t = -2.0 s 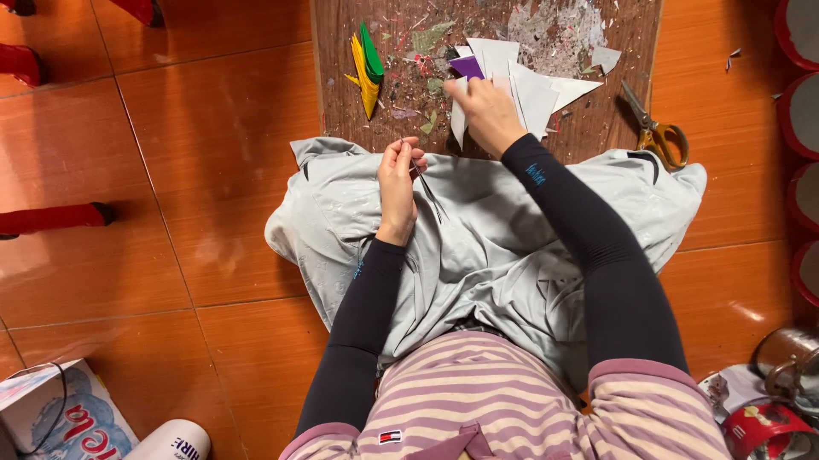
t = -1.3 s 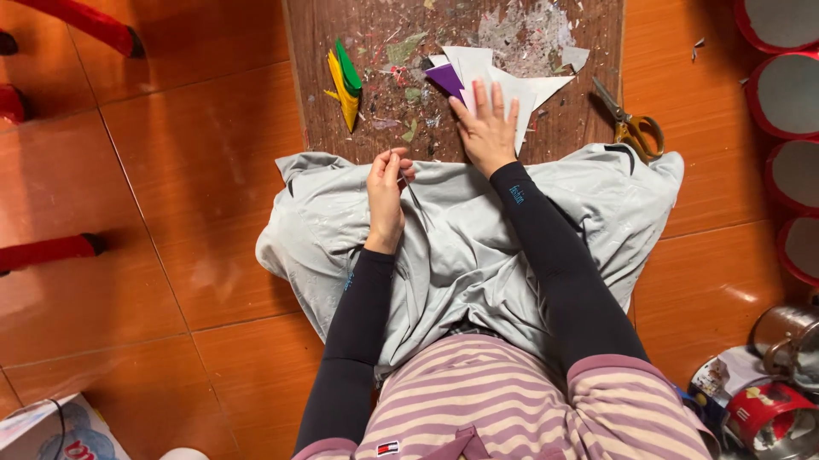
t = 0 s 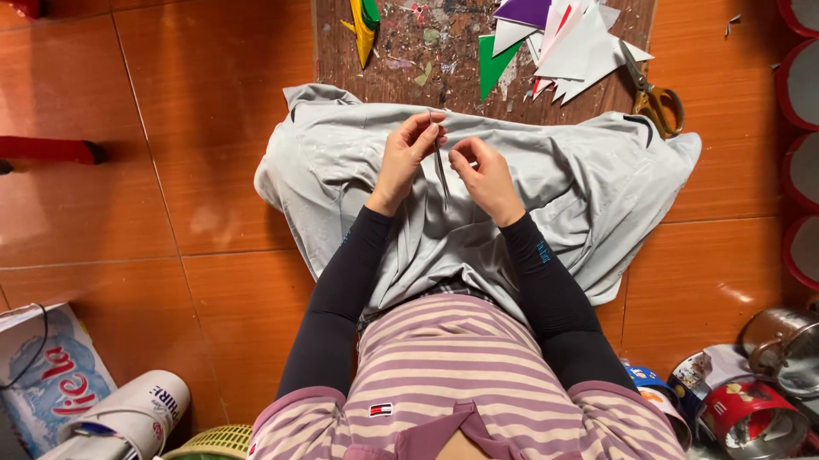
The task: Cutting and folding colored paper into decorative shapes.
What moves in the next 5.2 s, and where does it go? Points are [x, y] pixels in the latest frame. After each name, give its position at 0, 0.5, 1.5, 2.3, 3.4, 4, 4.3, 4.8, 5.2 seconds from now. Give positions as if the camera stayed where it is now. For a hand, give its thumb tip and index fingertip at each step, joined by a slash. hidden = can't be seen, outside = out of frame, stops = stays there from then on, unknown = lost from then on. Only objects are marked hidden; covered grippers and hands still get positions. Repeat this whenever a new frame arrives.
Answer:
purple paper triangle with white back: [440, 166] [444, 174] [445, 171] [442, 166] [454, 153] [483, 133] [497, 129] [446, 145] [447, 175]
purple paper triangle with white back: hidden hidden hidden hidden [438, 160] [448, 162] [445, 122] stops
left hand: [434, 127]/[442, 116] [439, 140]/[446, 127] [440, 140]/[448, 128] [435, 136]/[445, 125] [428, 135]/[424, 115] [434, 117]/[430, 108] [454, 109]/[443, 87] [444, 126]/[455, 117] [443, 129]/[451, 128]
right hand: [451, 155]/[455, 153] [444, 152]/[452, 149] [451, 146]/[458, 140] [453, 151]/[452, 141] [450, 151]/[461, 152] [488, 128]/[498, 135] [504, 124]/[515, 130] [457, 146]/[453, 140] [458, 177]/[453, 184]

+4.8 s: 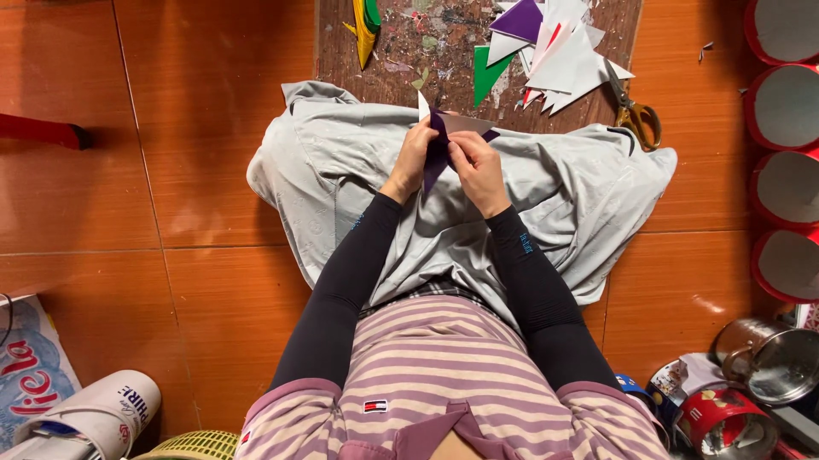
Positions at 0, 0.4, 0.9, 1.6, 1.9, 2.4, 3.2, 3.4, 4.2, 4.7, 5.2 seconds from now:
purple paper triangle with white back: [440, 144] [440, 173] [438, 163] [447, 138] [448, 135] [449, 136] [454, 157] [456, 162] [451, 187] stops
left hand: [439, 126]/[450, 119] [437, 130]/[445, 129] [444, 141]/[451, 128] [415, 124]/[437, 129] [442, 141]/[446, 132] [442, 142]/[444, 137] [437, 151]/[446, 143] [433, 160]/[450, 151] [466, 164]/[466, 166] [464, 156]/[466, 159] [462, 152]/[462, 155]
right hand: [452, 145]/[448, 139] [452, 174]/[447, 181] [459, 148]/[469, 158] [480, 143]/[484, 144] [481, 141]/[483, 142] [485, 137]/[485, 138] [500, 151]/[499, 145] [503, 155]/[499, 150] [488, 163]/[481, 160] [487, 153]/[481, 137] [481, 142]/[477, 144]

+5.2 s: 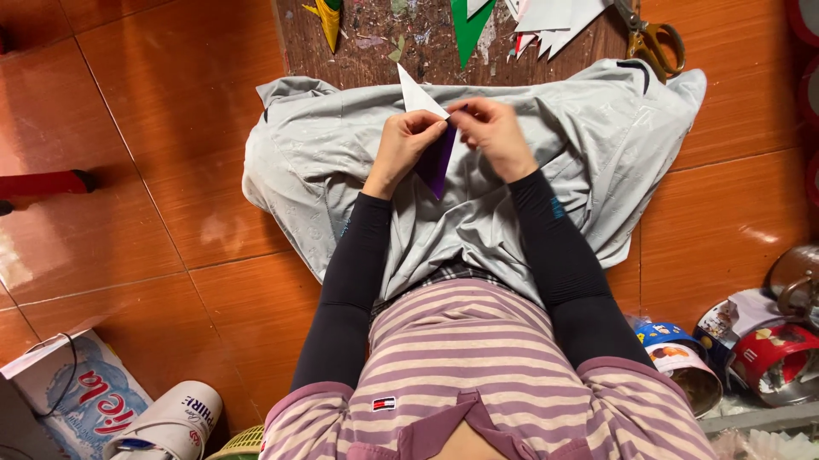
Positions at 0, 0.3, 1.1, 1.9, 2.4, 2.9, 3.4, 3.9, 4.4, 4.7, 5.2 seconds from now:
purple paper triangle with white back: [438, 158] [459, 133] [441, 149] [447, 144] [448, 142] [445, 133] [442, 153] [453, 146] [445, 139] [429, 132] [421, 112]
left hand: [443, 125]/[445, 127] [433, 124]/[436, 128] [426, 166]/[447, 138] [454, 136]/[458, 148] [451, 132]/[454, 149] [444, 128]/[449, 145] [442, 131]/[436, 138] [456, 132]/[457, 138] [449, 127]/[453, 132] [428, 111]/[434, 109] [423, 107]/[433, 104]
right hand: [460, 110]/[455, 113] [485, 92]/[485, 98] [484, 133]/[472, 130] [460, 106]/[454, 109] [463, 103]/[454, 107] [463, 101]/[459, 104] [446, 112]/[456, 119] [463, 107]/[471, 122] [488, 95]/[479, 104] [441, 137]/[445, 143] [443, 139]/[450, 137]

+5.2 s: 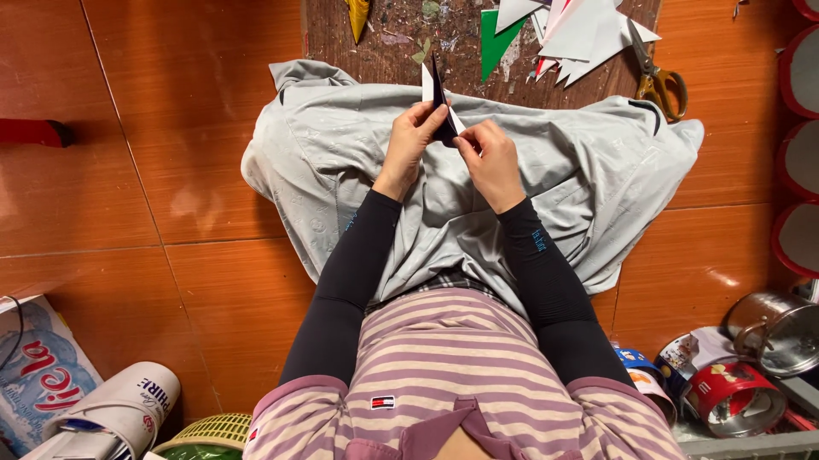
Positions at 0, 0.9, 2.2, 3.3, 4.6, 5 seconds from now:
purple paper triangle with white back: [442, 110] [455, 107] outside stops
purple paper triangle with white back: [427, 84] [427, 84] [447, 85] [451, 122] stops
purple paper triangle with white back: hidden hidden hidden [515, 139] [574, 118] [574, 118]
left hand: [441, 106]/[450, 105] [443, 114]/[446, 109] [445, 76]/[440, 60] [445, 104]/[447, 88] [449, 107]/[457, 89] [447, 116]/[453, 100]
right hand: [456, 140]/[463, 140] [457, 139]/[470, 143] [450, 102]/[459, 99] [474, 98]/[476, 86] [476, 101]/[479, 83] [501, 109]/[502, 102]

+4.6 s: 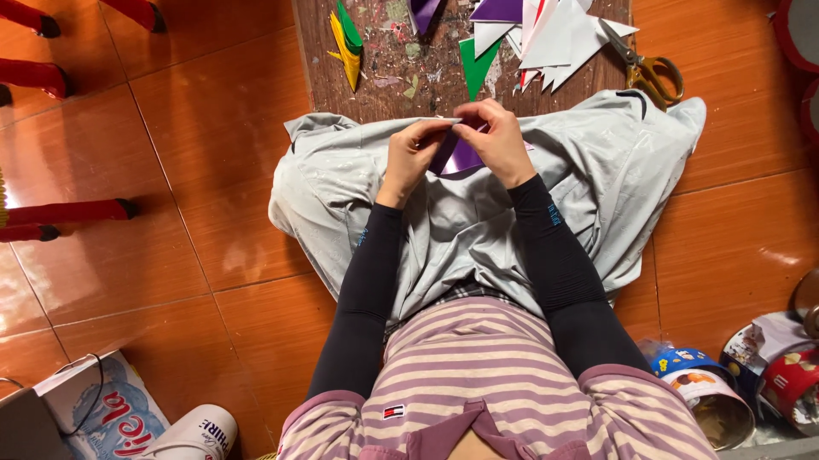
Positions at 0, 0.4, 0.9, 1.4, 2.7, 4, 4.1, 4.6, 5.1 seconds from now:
purple paper triangle with white back: [444, 148] [442, 146] [441, 184] [449, 173] [447, 180] [446, 159] [445, 158] [433, 157] [427, 90]
left hand: [438, 137]/[443, 120] [436, 145]/[440, 131] [445, 170]/[464, 166] [456, 160]/[459, 170] [450, 152]/[452, 154] [445, 146]/[436, 130] [443, 145]/[438, 138] [401, 122]/[401, 123] [380, 124]/[379, 113]
right hand: [460, 128]/[461, 112] [483, 131]/[482, 125] [474, 160]/[465, 160] [462, 136]/[456, 135] [453, 142]/[459, 147] [447, 150]/[454, 151] [445, 151]/[450, 150] [449, 158]/[451, 158] [447, 105]/[445, 94]

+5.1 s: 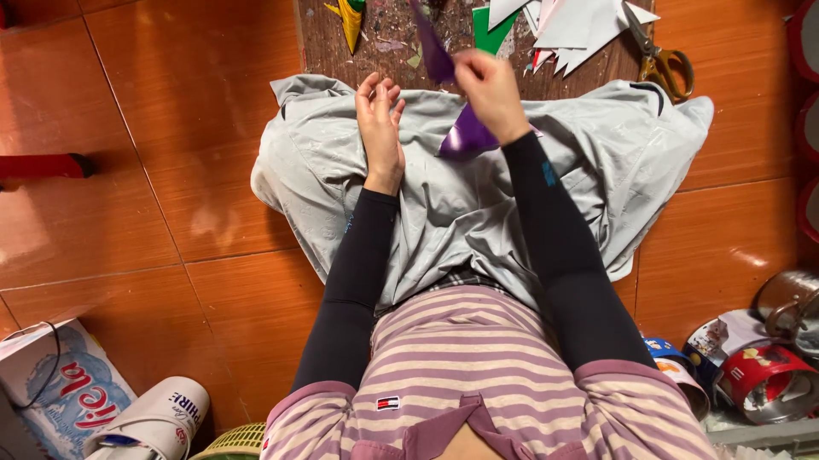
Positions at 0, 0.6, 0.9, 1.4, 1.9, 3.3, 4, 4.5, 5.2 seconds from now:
purple paper triangle with white back: [470, 135] [470, 102] [465, 113] [447, 115] [455, 141] [441, 127] [439, 127] [441, 123] [443, 121]
left hand: [379, 87]/[377, 74] [449, 125]/[449, 84] [440, 127]/[454, 90] [438, 121]/[443, 111] [432, 134]/[448, 126] [434, 108]/[437, 101] [429, 106]/[434, 100] [443, 117]/[433, 89] [442, 121]/[432, 85]
right hand: [455, 70]/[453, 58] [475, 90]/[477, 73] [492, 85]/[482, 80] [489, 102]/[489, 97] [504, 113]/[497, 113] [448, 146]/[456, 151] stops

